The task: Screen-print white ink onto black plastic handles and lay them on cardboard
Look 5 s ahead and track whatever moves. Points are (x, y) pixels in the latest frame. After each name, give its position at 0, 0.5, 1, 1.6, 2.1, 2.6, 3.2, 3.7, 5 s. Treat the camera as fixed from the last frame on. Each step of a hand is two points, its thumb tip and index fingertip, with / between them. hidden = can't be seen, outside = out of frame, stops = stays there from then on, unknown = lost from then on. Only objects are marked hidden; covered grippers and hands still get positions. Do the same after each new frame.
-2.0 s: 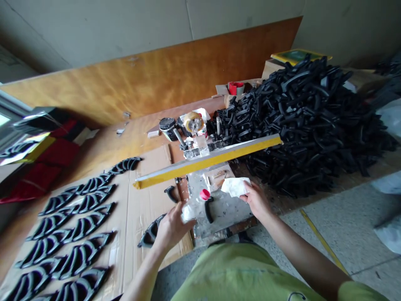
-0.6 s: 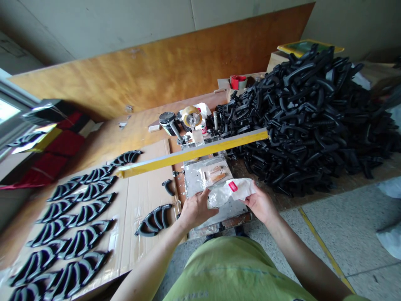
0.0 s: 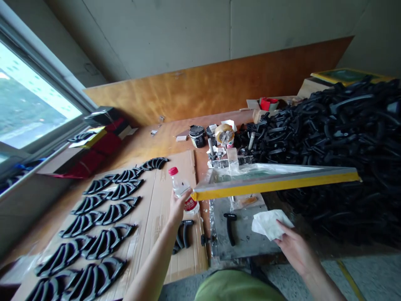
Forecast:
clear plastic bottle with red cap: (184, 190) (197, 158) stops
white wiping cloth: (271, 223) (273, 238) (262, 216) (223, 223) (230, 231) (249, 227) (299, 213) (250, 207) (269, 231)
black plastic handle: (230, 227) (230, 227) (230, 227) (219, 232) (220, 229) (223, 227) hidden hidden hidden
black plastic handle: (191, 201) (191, 201) (191, 201) (191, 201) (191, 201) (191, 201) (190, 196) (210, 210) (222, 230)
left hand: (190, 190)/(185, 185) (201, 157)/(196, 155) (218, 210)/(215, 213) (220, 235)/(219, 234) (220, 236)/(219, 234) (223, 234)/(219, 233) (207, 195)/(204, 196) (210, 217)/(208, 216) (224, 237)/(221, 238)
right hand: (277, 223)/(275, 218) (277, 233)/(279, 225) (262, 215)/(261, 212) (231, 224)/(220, 219) (236, 234)/(226, 226) (260, 230)/(246, 224) (304, 209)/(302, 202) (256, 211)/(248, 203) (273, 227)/(262, 220)

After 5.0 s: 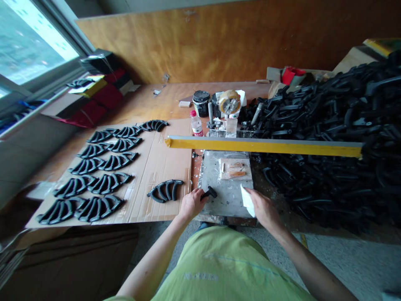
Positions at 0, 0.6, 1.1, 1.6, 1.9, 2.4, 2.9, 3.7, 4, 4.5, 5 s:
screen-printing frame with yellow edge: (258, 145) (258, 145) (258, 145) (258, 145) (258, 145) (258, 145) (236, 180) (229, 185) (230, 185) (231, 187) (249, 146)
small ink-stained squeegee: (231, 127) (231, 127) (231, 127) (231, 127) (231, 127) (231, 127) (231, 127) (227, 158) (229, 165) (229, 145) (232, 128)
black plastic handle: hidden hidden hidden hidden (380, 103) (235, 168) hidden hidden hidden hidden (233, 168)
left hand: (206, 198)/(204, 198) (253, 186)/(251, 184) unknown

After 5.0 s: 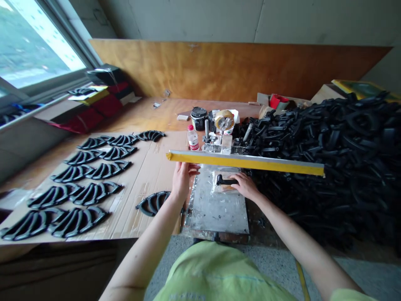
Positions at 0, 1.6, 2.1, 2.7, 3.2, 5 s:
screen-printing frame with yellow edge: (241, 161) (253, 159) (253, 159) (253, 159) (253, 159) (225, 190)
bunch of black plastic handles: (153, 203) (153, 203) (153, 203) (153, 196) (147, 152) (148, 148)
black plastic handle: (227, 181) hidden (132, 208) (119, 204) (119, 146) (135, 150)
right hand: (235, 182)/(234, 178) (255, 183)/(254, 177) (233, 184)/(227, 181) (159, 207)/(157, 206) (149, 167)/(152, 164) (253, 175)/(248, 172)

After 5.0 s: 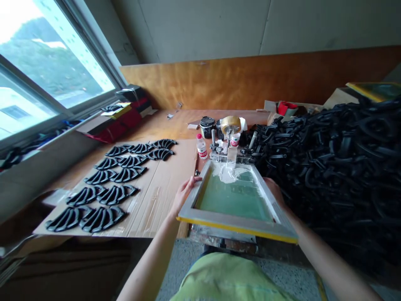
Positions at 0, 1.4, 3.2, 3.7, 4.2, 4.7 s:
screen-printing frame with yellow edge: (233, 196) (233, 205) (231, 200) (229, 204) (229, 205) (235, 187)
small ink-stained squeegee: (232, 156) (229, 161) (229, 160) (226, 177) (223, 191) (229, 157)
left hand: (194, 178)/(202, 180) (200, 192)/(201, 186) (196, 189)/(201, 186) (202, 203)/(201, 195) (202, 203)/(201, 196) (193, 174)/(199, 175)
right hand: (259, 182)/(254, 178) (232, 164)/(230, 154) unknown

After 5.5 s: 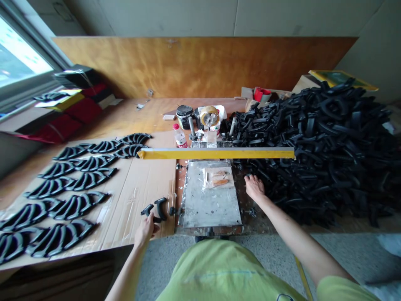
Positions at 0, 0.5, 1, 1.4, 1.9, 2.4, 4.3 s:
screen-printing frame with yellow edge: (216, 152) (216, 152) (215, 194) (214, 194) (214, 195) (218, 181) (216, 194)
small ink-stained squeegee: (212, 139) (212, 139) (212, 139) (203, 164) (199, 179) (203, 145) (203, 145)
black plastic handle: (149, 212) (134, 218) stops
black plastic handle: hidden (215, 177) hidden hidden hidden hidden (135, 222)
left hand: (157, 210)/(160, 221) (162, 171)/(167, 176) (178, 183)/(185, 181) (187, 195)/(185, 189) (186, 195)/(184, 189) (171, 171)/(179, 170) (178, 182)/(183, 180)
right hand: (247, 183)/(244, 181) (222, 179)/(216, 178) unknown

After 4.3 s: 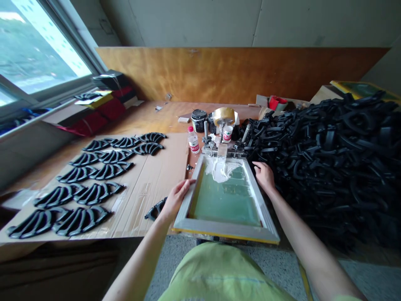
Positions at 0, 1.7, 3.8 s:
screen-printing frame with yellow edge: (225, 197) (238, 159) (227, 188)
black plastic handle: hidden (224, 179) (142, 218)
left hand: (190, 181)/(194, 180) (183, 153)/(191, 151) (186, 170)/(194, 171)
right hand: (251, 164)/(247, 156) (236, 180)/(234, 174) unknown

